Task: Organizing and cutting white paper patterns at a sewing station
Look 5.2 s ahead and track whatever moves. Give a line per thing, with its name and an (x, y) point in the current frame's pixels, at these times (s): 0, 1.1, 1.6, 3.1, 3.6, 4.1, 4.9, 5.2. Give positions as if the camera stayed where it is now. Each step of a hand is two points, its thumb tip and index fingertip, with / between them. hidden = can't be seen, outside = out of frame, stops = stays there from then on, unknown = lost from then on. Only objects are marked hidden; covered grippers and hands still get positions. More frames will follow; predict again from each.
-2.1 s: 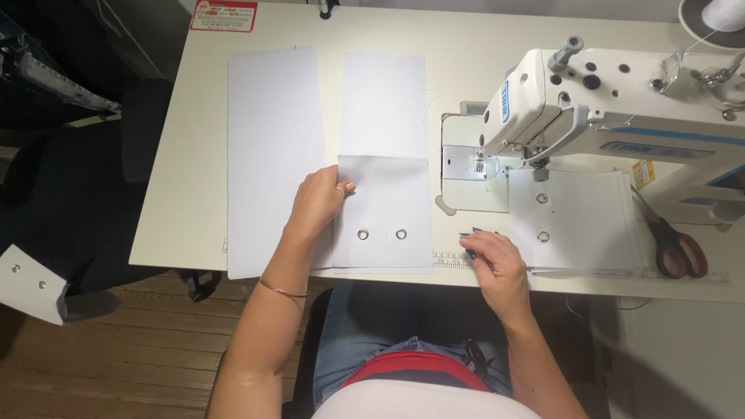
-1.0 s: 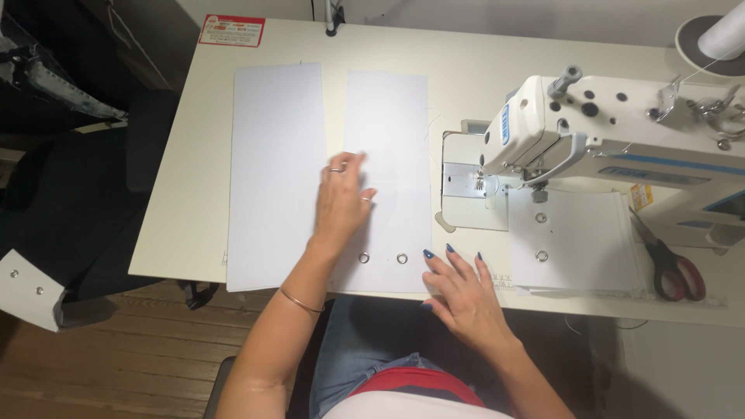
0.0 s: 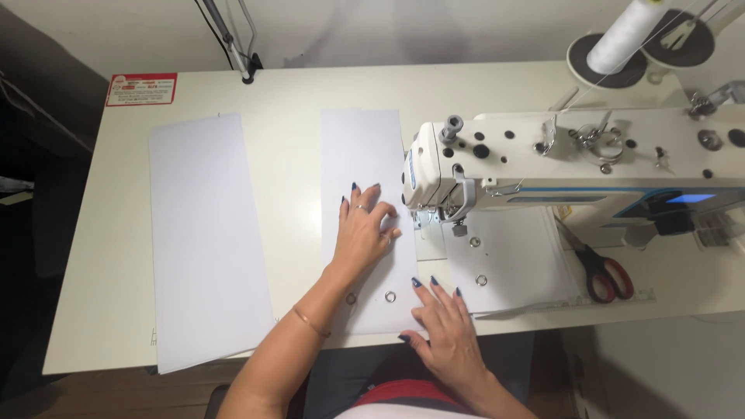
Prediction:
white fabric strip with eyelet panel: (367, 221) (373, 215) (371, 217) (373, 214) (374, 214) (371, 207) (370, 184) (369, 170)
left hand: (396, 230)/(391, 218) (387, 225)/(397, 207) (383, 231)/(398, 215) (414, 264)/(409, 229) (416, 267)/(412, 233) (413, 259)/(408, 225) (391, 271)/(393, 238) (390, 260)/(401, 235)
right hand: (400, 333)/(416, 319) (406, 325)/(419, 309) (406, 326)/(422, 315) (599, 274)/(638, 243) (611, 269)/(612, 250) (410, 340)/(398, 315) (403, 304)/(393, 278) (408, 290)/(395, 264)

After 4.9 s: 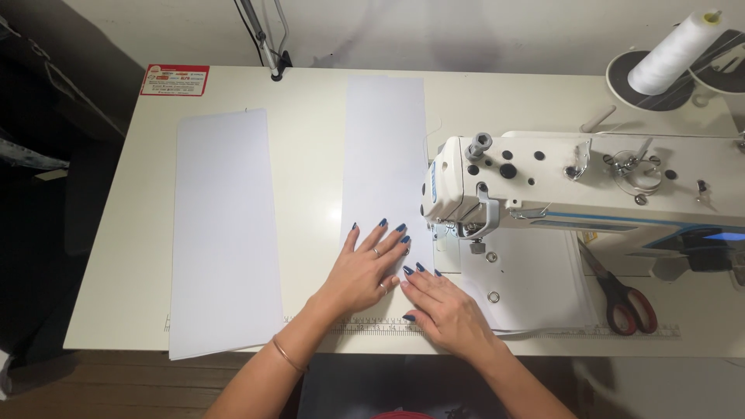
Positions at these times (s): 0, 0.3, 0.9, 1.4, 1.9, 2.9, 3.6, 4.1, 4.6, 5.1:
white fabric strip with eyelet panel: (387, 186) (387, 172) (389, 151) (387, 145) (385, 146) (388, 145) (387, 145) (373, 150) (350, 236) (332, 208)
white fabric square with two eyelets: (521, 279) (521, 279) (521, 279) (521, 279) (499, 276) (498, 274) (492, 277) (494, 276) (498, 283) (493, 276)
left hand: (401, 276)/(406, 243) (401, 265)/(414, 241) (402, 239)/(415, 222) (402, 229)/(415, 212) (399, 225)/(414, 207) (398, 222)/(413, 204) (375, 130)/(346, 111) (351, 148)/(337, 133) (317, 249)/(303, 241) (307, 232)/(242, 206)
right hand: (409, 310)/(402, 283) (416, 296)/(405, 269) (400, 287)/(402, 250) (473, 261)/(479, 246) (469, 245)/(478, 246) (484, 239)/(488, 247) (479, 244)/(477, 249) (479, 238)/(479, 251) (485, 243)/(491, 205) (483, 239)/(479, 222)

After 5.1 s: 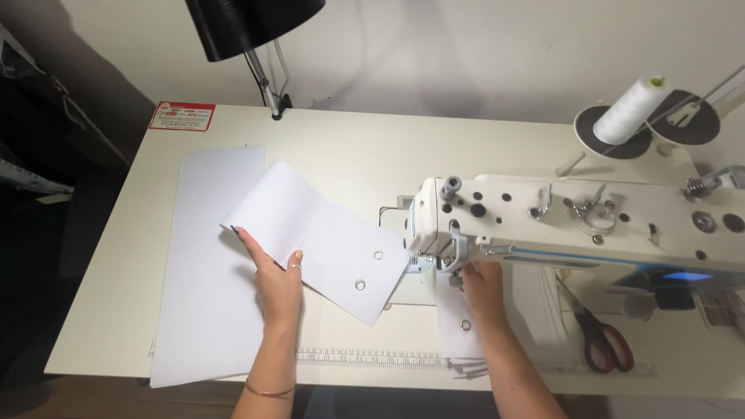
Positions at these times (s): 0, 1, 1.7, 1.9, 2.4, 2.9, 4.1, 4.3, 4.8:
white fabric strip with eyelet panel: (320, 239) (319, 250) (323, 298) (322, 300) (319, 301) (319, 294) (324, 245) (324, 237) (327, 223)
white fabric square with two eyelets: (475, 310) (475, 310) (494, 320) (494, 320) (494, 320) (494, 320) (494, 320) (494, 320) (481, 326)
left hand: (296, 260)/(236, 234) (300, 276)/(308, 260) (332, 338)/(326, 313) (327, 339)/(325, 312) (325, 342)/(323, 314) (325, 339)/(326, 309) (324, 284)/(329, 256) (324, 279)/(330, 250) (329, 262)/(333, 233)
right hand: (467, 274)/(463, 257) (472, 268)/(464, 267) (417, 306)/(415, 283) (417, 310)/(413, 285) (443, 299)/(431, 289) (412, 366)/(404, 334) (403, 340)/(409, 295) (438, 314)/(430, 286) (472, 277)/(475, 257)

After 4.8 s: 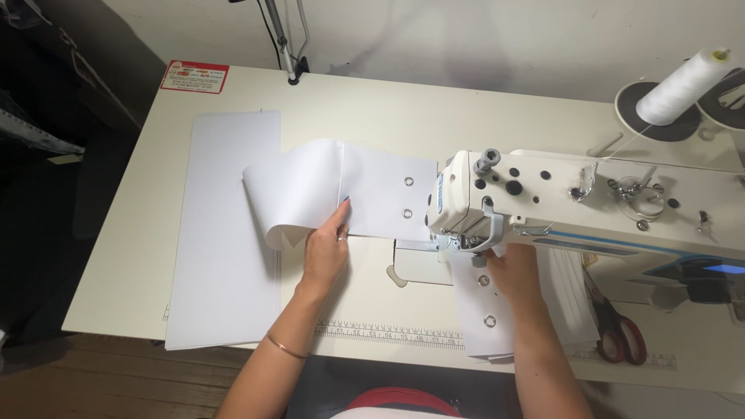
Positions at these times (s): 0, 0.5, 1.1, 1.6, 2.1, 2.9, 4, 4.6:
white fabric strip with eyelet panel: (342, 191) (340, 184) (321, 199) (333, 198) (324, 217) (394, 317) (390, 290) (391, 269)
white fabric square with two eyelets: (498, 303) (495, 300) (503, 304) (511, 306) (510, 313) (501, 311) (521, 305) (521, 305)
left hand: (342, 231)/(347, 202) (341, 224)/(346, 196) (342, 282)/(329, 246) (340, 166)/(323, 151) (338, 195)/(318, 166) (372, 342)/(359, 331) (356, 303)/(344, 303) (361, 259)/(344, 262)
right hand: (488, 254)/(492, 233) (487, 247)/(487, 234) (490, 249)/(499, 227) (503, 291)/(500, 267) (491, 290)/(492, 269) (483, 278)/(485, 264) (425, 371)/(423, 316) (417, 333)/(430, 277)

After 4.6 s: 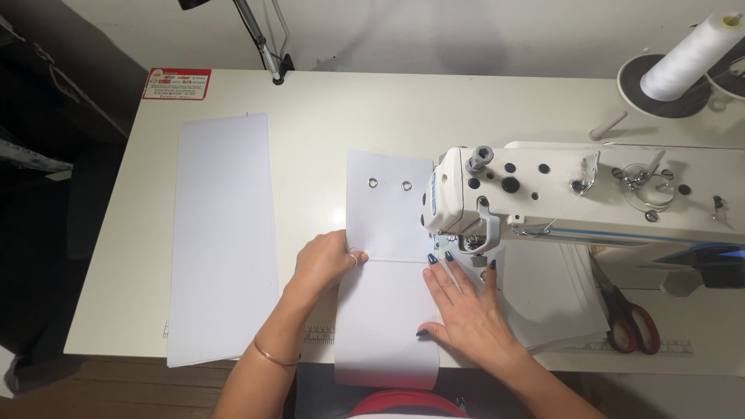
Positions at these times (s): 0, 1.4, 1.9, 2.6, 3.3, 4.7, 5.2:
white fabric strip with eyelet panel: (389, 263) (390, 243) (389, 245) (390, 213) (395, 178) (393, 156) (393, 156)
plain long white fabric strip: (222, 237) (222, 237) (222, 237) (222, 237) (222, 237) (222, 237) (207, 239)
left hand: (357, 255)/(341, 259) (362, 219)/(344, 226) (361, 221)/(343, 227) (371, 175)/(362, 175) (406, 137)/(406, 134) (244, 230)/(248, 213) (240, 358)/(252, 303)
right hand: (418, 328)/(429, 270) (638, 323)/(641, 292) (638, 323)/(641, 290) (632, 312)/(674, 296) (638, 311)/(689, 301) (483, 297)/(479, 275) (413, 302)/(407, 294)

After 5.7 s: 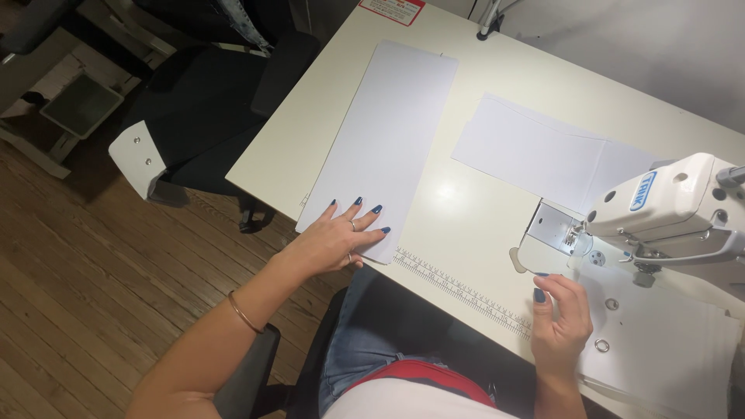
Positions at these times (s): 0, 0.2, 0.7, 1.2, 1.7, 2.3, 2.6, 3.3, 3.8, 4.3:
plain long white fabric strip: (381, 151) (380, 157) (381, 165) (422, 150) (414, 157) (419, 158) (485, 213) (568, 195) (572, 200) (572, 200)
white fabric square with two eyelets: (650, 340) (650, 340) (650, 340) (650, 340) (650, 340) (650, 340) (650, 340) (649, 336) (643, 338) (465, 260)
left hand: (358, 260)/(378, 235) (360, 270)/(382, 241) (364, 266)/(376, 254) (433, 230)/(439, 223) (434, 248)/(437, 241) (451, 226)/(459, 220) (508, 333)/(495, 326) (521, 282)/(539, 255) (602, 282)/(597, 277) (421, 258)/(417, 228)
right hand: (543, 291)/(537, 282) (544, 292)/(537, 282) (544, 295)/(539, 283) (489, 275)/(489, 250) (452, 239)/(437, 225) (424, 244)/(432, 213) (579, 327)/(582, 302) (575, 365)/(589, 336) (577, 366)/(606, 340) (563, 361)/(547, 348)

